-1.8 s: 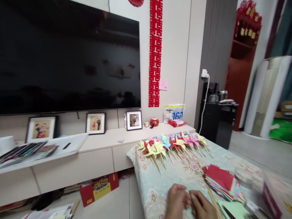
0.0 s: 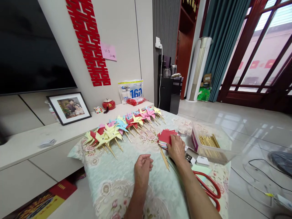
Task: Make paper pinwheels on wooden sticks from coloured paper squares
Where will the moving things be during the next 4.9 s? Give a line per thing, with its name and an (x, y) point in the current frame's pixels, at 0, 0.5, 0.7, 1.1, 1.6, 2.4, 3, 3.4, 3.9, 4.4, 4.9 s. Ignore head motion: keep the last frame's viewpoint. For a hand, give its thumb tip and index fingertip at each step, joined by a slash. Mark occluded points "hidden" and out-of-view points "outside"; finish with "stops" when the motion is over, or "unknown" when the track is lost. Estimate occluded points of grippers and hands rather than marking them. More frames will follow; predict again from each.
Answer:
red paper square: (167, 136) (167, 136) (167, 135) (169, 134) (160, 141) (147, 197) (149, 192) (152, 188) (152, 186) (153, 187) (149, 187)
left hand: (150, 157)/(150, 156) (151, 157)/(150, 157) (151, 157)/(150, 157) (151, 157)/(150, 157) (148, 158)/(148, 158) outside/(140, 196) (140, 205)/(146, 192) (144, 191)/(145, 180) (145, 188)/(145, 177) (148, 194)/(151, 191) (159, 215)/(157, 195)
right hand: (170, 144)/(169, 136) (169, 143)/(170, 140) (169, 142)/(169, 141) (173, 141)/(169, 143) (167, 143)/(163, 142) (166, 199)/(156, 197) (162, 199)/(157, 197) (163, 188)/(160, 177) (162, 189)/(158, 177) (162, 190)/(157, 187) (162, 190)/(157, 190)

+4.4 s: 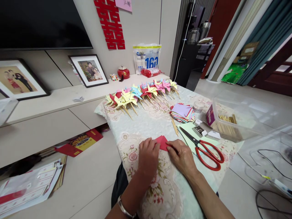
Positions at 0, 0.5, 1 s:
left hand: (157, 147)/(160, 145) (165, 160)/(165, 149) (162, 159)/(163, 147)

